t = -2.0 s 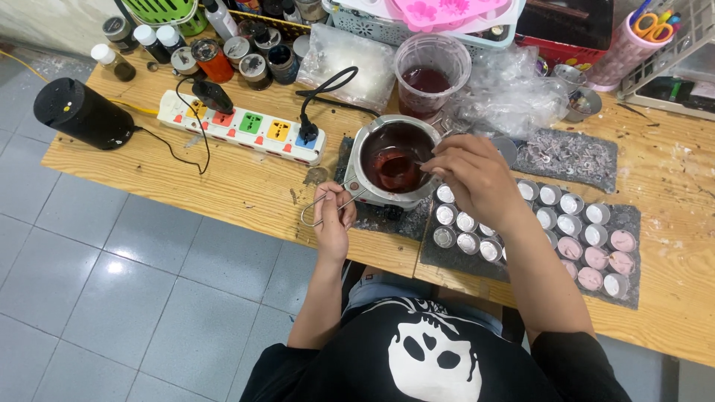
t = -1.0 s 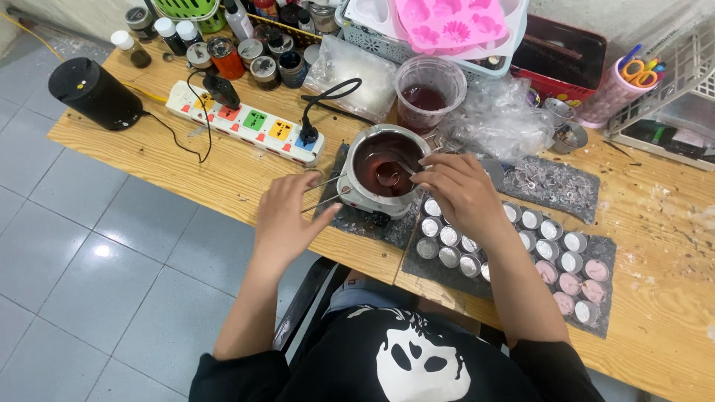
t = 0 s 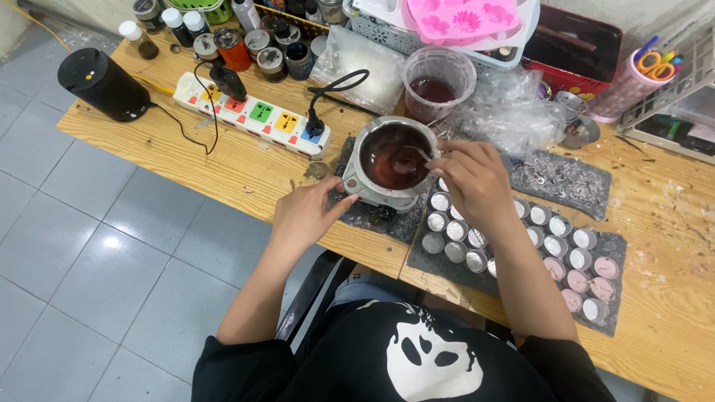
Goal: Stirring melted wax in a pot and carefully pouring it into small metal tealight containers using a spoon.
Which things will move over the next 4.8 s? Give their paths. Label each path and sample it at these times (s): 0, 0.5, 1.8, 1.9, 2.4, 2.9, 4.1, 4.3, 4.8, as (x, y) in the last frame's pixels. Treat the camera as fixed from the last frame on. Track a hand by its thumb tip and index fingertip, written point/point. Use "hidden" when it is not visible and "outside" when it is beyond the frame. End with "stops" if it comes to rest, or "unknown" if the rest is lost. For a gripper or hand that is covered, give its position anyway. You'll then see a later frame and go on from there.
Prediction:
metal tealight tin: (389, 160) (388, 157) hidden hidden hidden (404, 156) hidden hidden (387, 158)
right hand: (435, 169)/(434, 166) (428, 171)/(423, 162) (436, 174)/(435, 169) (439, 168)/(441, 164) (441, 174)/(439, 168) (432, 175)/(431, 167) (482, 143)/(465, 149) (455, 152)/(450, 152) (437, 165)/(439, 165)

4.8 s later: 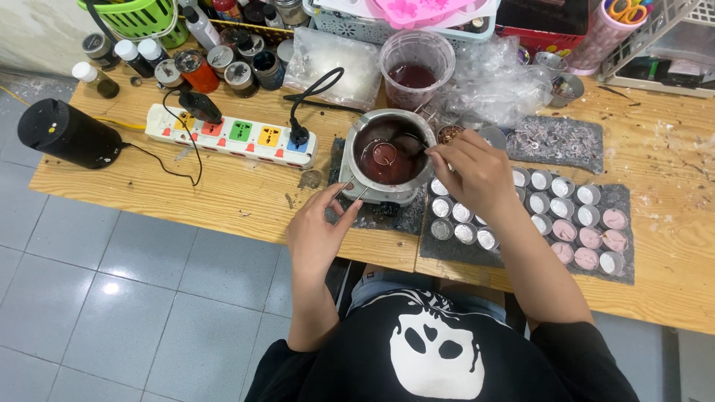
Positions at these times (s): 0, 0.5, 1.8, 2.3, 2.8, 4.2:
metal spoon: (419, 147) (426, 183) stops
metal tweezers: hidden (498, 212) (400, 152) (428, 139) (417, 141) (464, 170)
metal tealight tin: (384, 154) (384, 154) (387, 163) (392, 158) (398, 158) (432, 174)
pink wax disc: hidden hidden hidden (411, 142) (380, 170) (380, 170)
right hand: (433, 153)/(435, 152) (496, 163)/(503, 163) (414, 152)/(416, 146) (445, 142)/(453, 140) (423, 143)/(434, 134) (474, 175)/(477, 170)

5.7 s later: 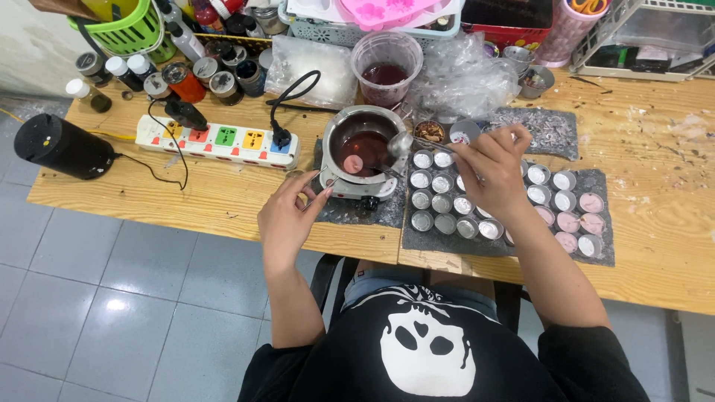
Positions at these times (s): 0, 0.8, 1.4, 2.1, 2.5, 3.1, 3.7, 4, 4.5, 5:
metal spoon: (392, 173) (392, 173) (392, 173) (392, 173) (387, 147) (379, 152) (374, 148) (377, 148) (373, 146) (377, 154)
metal tweezers: (437, 145) (632, 171) (575, 183) (489, 201) (489, 201) hidden hidden hidden hidden hidden
metal tealight tin: (400, 144) (602, 177) (595, 177) (587, 177) stops
left hand: (332, 194)/(318, 174) (335, 193)/(320, 173) (329, 191)/(314, 171) (300, 185)/(269, 171) (290, 181)/(291, 173) (293, 183)/(296, 176) (290, 182)/(291, 179) (286, 180)/(287, 178) (287, 183)/(288, 181) (290, 185)/(286, 185)
right hand: (453, 156)/(452, 149) (654, 172)/(649, 179) (558, 171)/(561, 169) (423, 200)/(432, 163) (398, 146)/(395, 141) (394, 160)/(389, 153) (392, 162)/(387, 155) (394, 163)/(389, 157) (395, 156)/(389, 148) (395, 155)/(393, 155)

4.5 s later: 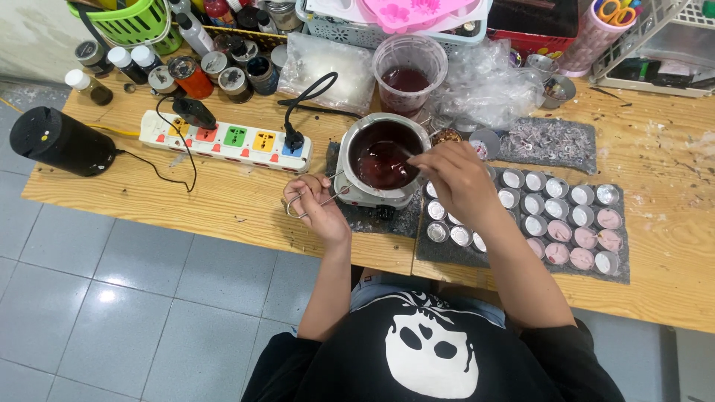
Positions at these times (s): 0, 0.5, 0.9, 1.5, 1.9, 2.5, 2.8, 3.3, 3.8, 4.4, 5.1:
right hand: (424, 167)/(419, 159) (425, 166)/(422, 166) (427, 159)/(425, 156) (424, 161)/(420, 157) (419, 166)/(415, 160) (407, 167)/(402, 159) (404, 169)/(399, 161) (411, 168)/(406, 158) (406, 172)/(404, 165) (415, 162)/(412, 157) (426, 163)/(420, 153)

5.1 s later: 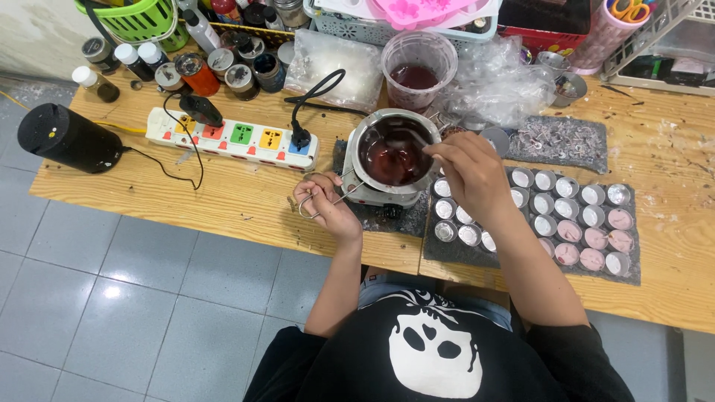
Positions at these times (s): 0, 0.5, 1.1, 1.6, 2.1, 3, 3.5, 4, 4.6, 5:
metal spoon: (413, 138) (423, 153) (428, 172) stops
metal tweezers: hidden hidden (494, 202) (496, 196) (459, 156) (442, 134) (538, 136) (620, 153) (596, 139) (636, 147)
right hand: (435, 160)/(429, 150) (438, 160)/(438, 158) (473, 170)/(473, 161) (502, 215)/(513, 208) (479, 161)/(482, 151) (451, 139)/(459, 140) (546, 142)/(554, 146) (614, 152)/(615, 154) (587, 136)/(590, 137) (626, 154)/(628, 150)

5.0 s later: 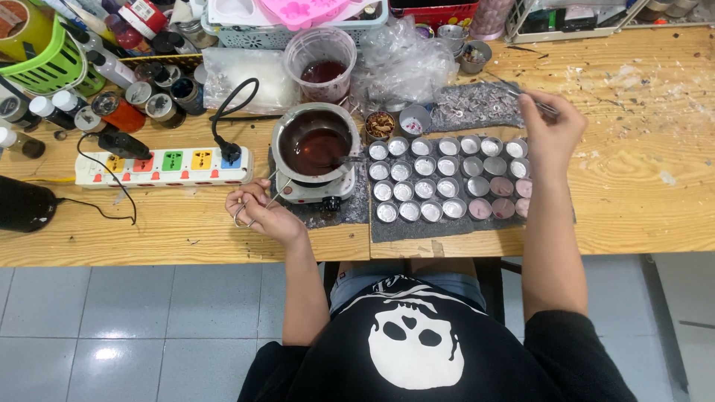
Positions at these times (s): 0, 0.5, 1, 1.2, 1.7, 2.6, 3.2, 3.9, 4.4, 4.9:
metal spoon: (355, 159) (355, 159) (355, 159) (355, 159) (355, 159) (355, 159) (355, 159) (347, 121) (322, 129) (329, 155)
metal tweezers: (523, 95) (561, 182) (534, 195) (545, 179) (351, 121) (465, 184) (439, 194) (439, 194) hidden hidden
pink tealight candle: (479, 209) (479, 209) (480, 204) (479, 187) (333, 143) (316, 142) (316, 142) (310, 143) (306, 144) hidden
right hand: (518, 103)/(520, 99) (566, 172)/(570, 176) (527, 189)/(531, 183) (543, 172)/(549, 166) (347, 111)/(347, 102) (451, 169)/(461, 175) (355, 184)/(360, 142) (382, 89)/(374, 96) (331, 132)/(332, 125) (340, 154)/(334, 148)

